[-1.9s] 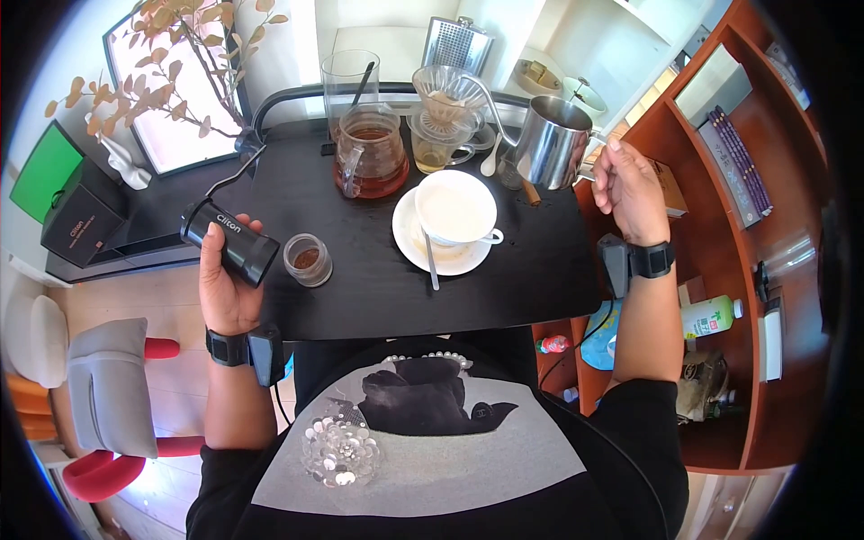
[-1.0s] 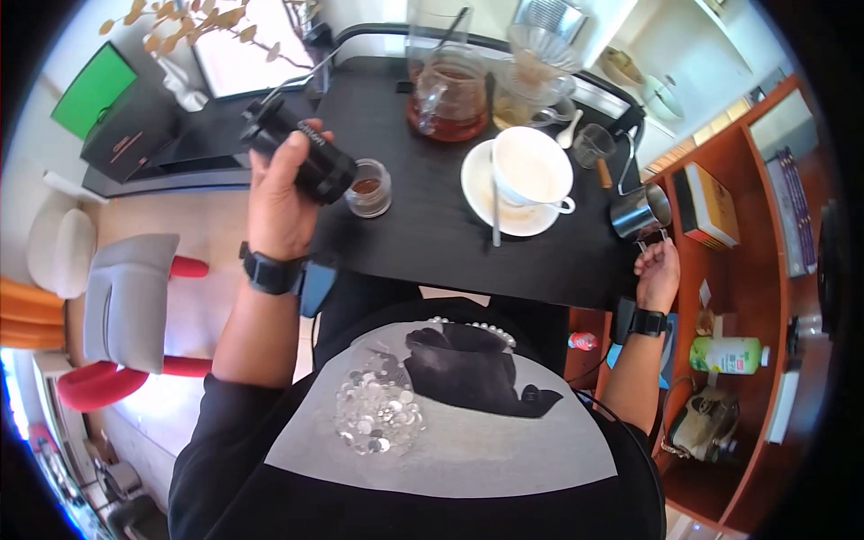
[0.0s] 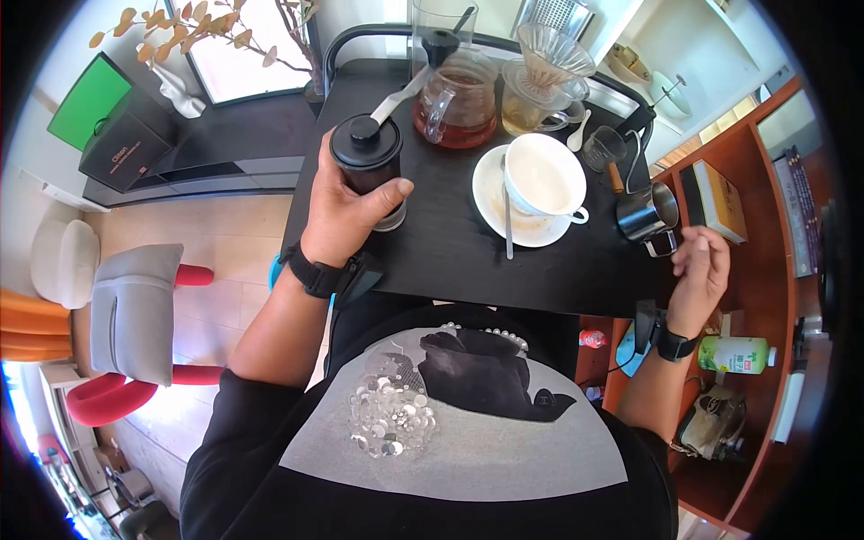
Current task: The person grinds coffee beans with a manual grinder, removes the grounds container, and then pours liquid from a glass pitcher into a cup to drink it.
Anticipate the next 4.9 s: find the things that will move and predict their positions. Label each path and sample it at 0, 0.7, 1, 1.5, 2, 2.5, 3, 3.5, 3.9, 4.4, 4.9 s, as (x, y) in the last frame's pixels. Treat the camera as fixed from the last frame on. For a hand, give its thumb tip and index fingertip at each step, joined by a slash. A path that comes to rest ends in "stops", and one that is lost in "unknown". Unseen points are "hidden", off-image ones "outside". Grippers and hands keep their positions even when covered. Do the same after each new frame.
black manual coffee grinder: (370, 162) (344, 174) (335, 174) (350, 180) (369, 209) (410, 203) (438, 270) (456, 230) (467, 218) (448, 207) (432, 236)
small clear grounds jar: (389, 216) (389, 216) hidden hidden hidden (397, 231) (394, 298) (396, 261) (402, 247) (382, 247) (365, 256)
left hand: (410, 184)/(367, 128) (375, 207)/(365, 144) (373, 219)/(358, 156) (387, 234)/(384, 182) (408, 253)/(404, 209) (420, 252)/(415, 198) (386, 324)/(453, 255) (419, 296)/(444, 199) (432, 287)/(436, 184) (411, 282)/(421, 182) (393, 293)/(407, 192)
right hand: (700, 238)/(696, 229) (473, 106)/(447, 68) (501, 187)/(475, 158) (375, 362)/(329, 298) (383, 218)/(344, 185) (424, 200)/(395, 158) (498, 276)/(456, 191) (520, 231)/(490, 130) (520, 210)/(521, 119) (534, 227)/(498, 104) (492, 284)/(457, 134)

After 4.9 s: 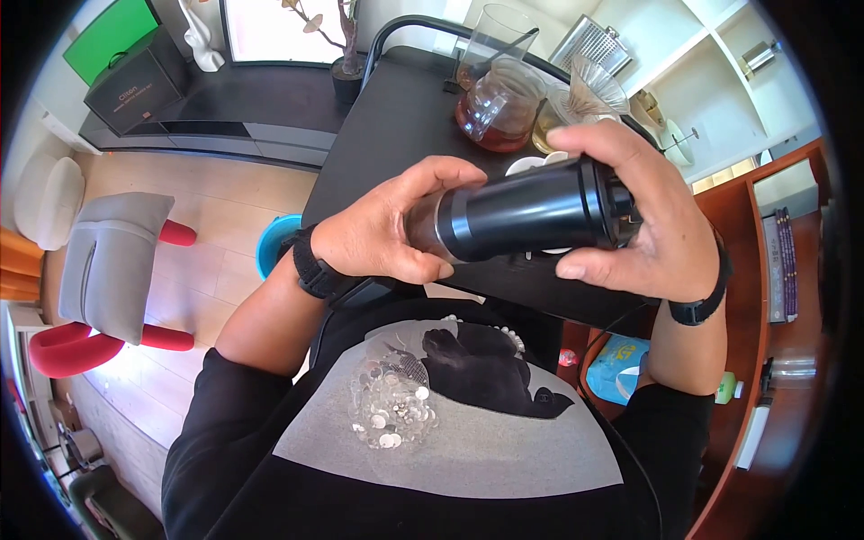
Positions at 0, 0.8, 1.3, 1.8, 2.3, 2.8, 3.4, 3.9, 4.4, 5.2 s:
black manual coffee grinder: (533, 211) (545, 204) (517, 170) (416, 83) (420, 70) (439, 51) stops
small clear grounds jar: (424, 227) (445, 227) (424, 178) (407, 142) (411, 118) (430, 90) hidden hidden hidden (430, 86)
left hand: (444, 267)/(476, 176) (474, 262)/(482, 183) (487, 217)/(483, 150) (425, 124)/(418, 90) (426, 105)/(417, 67) (441, 79)/(429, 60) (398, 72)/(386, 53) (386, 62)/(379, 47) (372, 59)/(364, 44) (392, 68)/(389, 54)
right hand: (567, 263)/(569, 135) (557, 224)/(578, 142) (510, 192)/(536, 119) (589, 246)/(602, 190) (641, 278)/(641, 261) (663, 292)/(659, 286) (682, 338)/(680, 335) (672, 427)/(670, 436) (682, 430)/(673, 431) (689, 317)/(687, 308)

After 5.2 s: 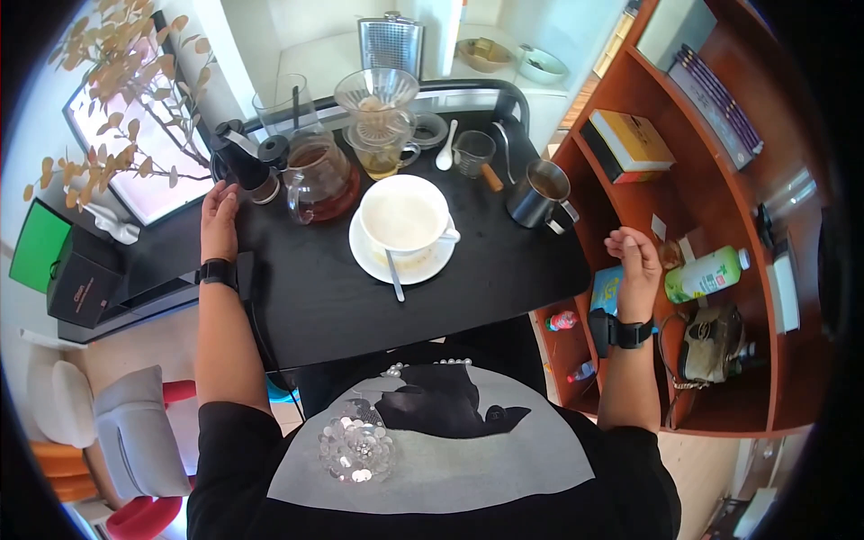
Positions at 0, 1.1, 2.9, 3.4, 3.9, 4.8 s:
steel gooseneck kettle: (539, 194) (537, 194) hidden (533, 175) stops
clear cone coffee dripper: (377, 103) (377, 103) (434, 69) (418, 98) (422, 100) (410, 96)
right hand: (629, 240)/(622, 230) (582, 210)/(572, 204) (463, 83)/(457, 93) (439, 111)/(437, 121) (443, 117)/(440, 128) (419, 153)/(419, 153)

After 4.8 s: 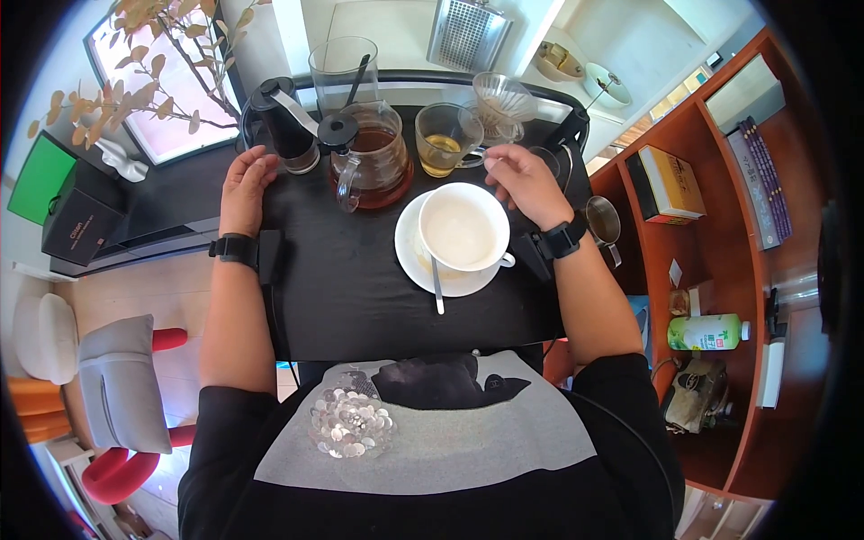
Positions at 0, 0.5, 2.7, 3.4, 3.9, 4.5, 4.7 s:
clear glass mug: (445, 139) (446, 139) (486, 161) stops
right hand: (488, 161)/(485, 158) (475, 153)/(469, 163) (519, 190)/(521, 184) (519, 189)/(522, 183) (519, 191)/(524, 185) stops

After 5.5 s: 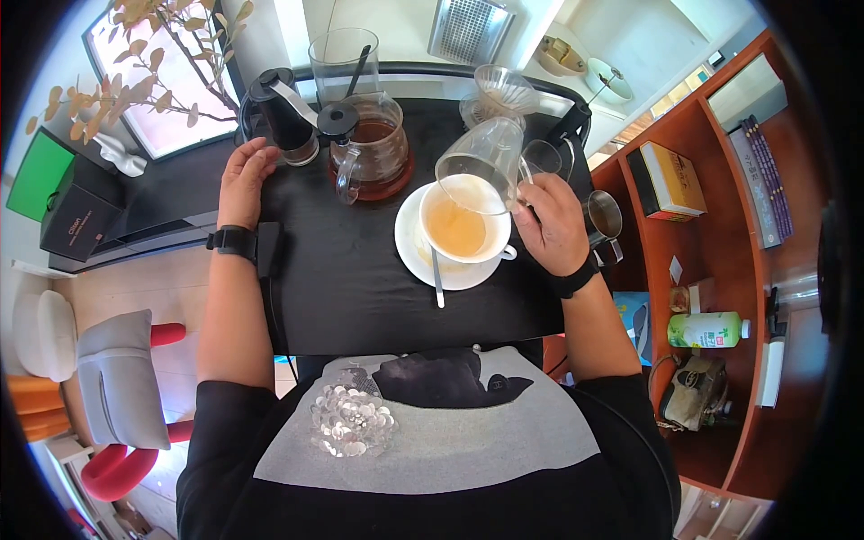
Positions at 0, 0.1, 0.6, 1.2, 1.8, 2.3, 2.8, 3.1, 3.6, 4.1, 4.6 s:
clear glass mug: (481, 165) (479, 165) (481, 167) (476, 116) (450, 123) stops
right hand: (516, 206)/(522, 192) (515, 207)/(522, 194) (516, 206)/(522, 192) (511, 137)/(501, 143) (478, 138)/(471, 149) (476, 142)/(465, 143) (490, 158)/(485, 148) (506, 160)/(497, 149) (601, 243)/(587, 233) (667, 293)/(662, 284) (571, 321)/(565, 318)

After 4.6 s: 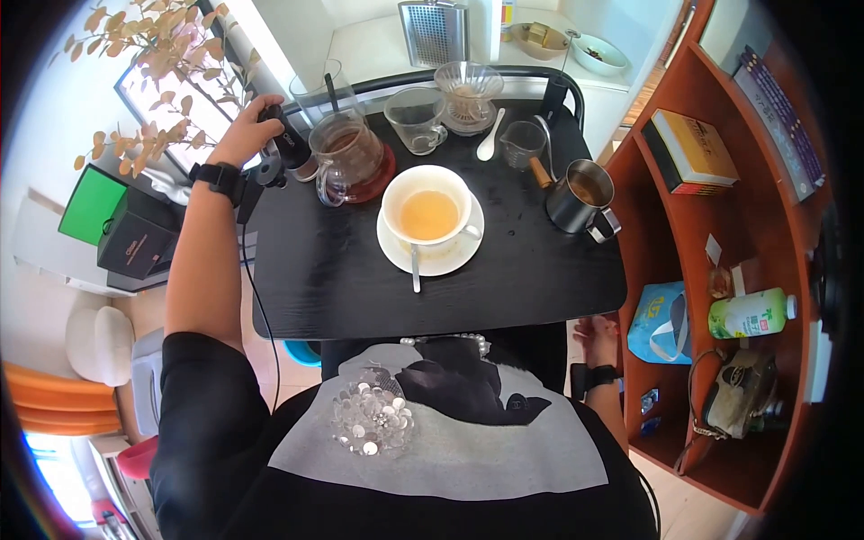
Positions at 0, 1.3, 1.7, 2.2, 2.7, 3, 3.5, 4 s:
white ceramic cup: (427, 207) (427, 207) (427, 207) (427, 207) (430, 205) (476, 188) (633, 155) (628, 162)
left hand: (277, 123)/(281, 101) (140, 239)/(155, 251) (268, 258)/(276, 270) (269, 266)/(277, 265) stops
right hand: (596, 315)/(590, 313) (671, 291)/(662, 299) (531, 253)/(529, 235) (469, 226)/(471, 235) (480, 225)/(475, 238) (538, 215)/(529, 229) (676, 193)/(666, 202) (664, 194)/(660, 201)

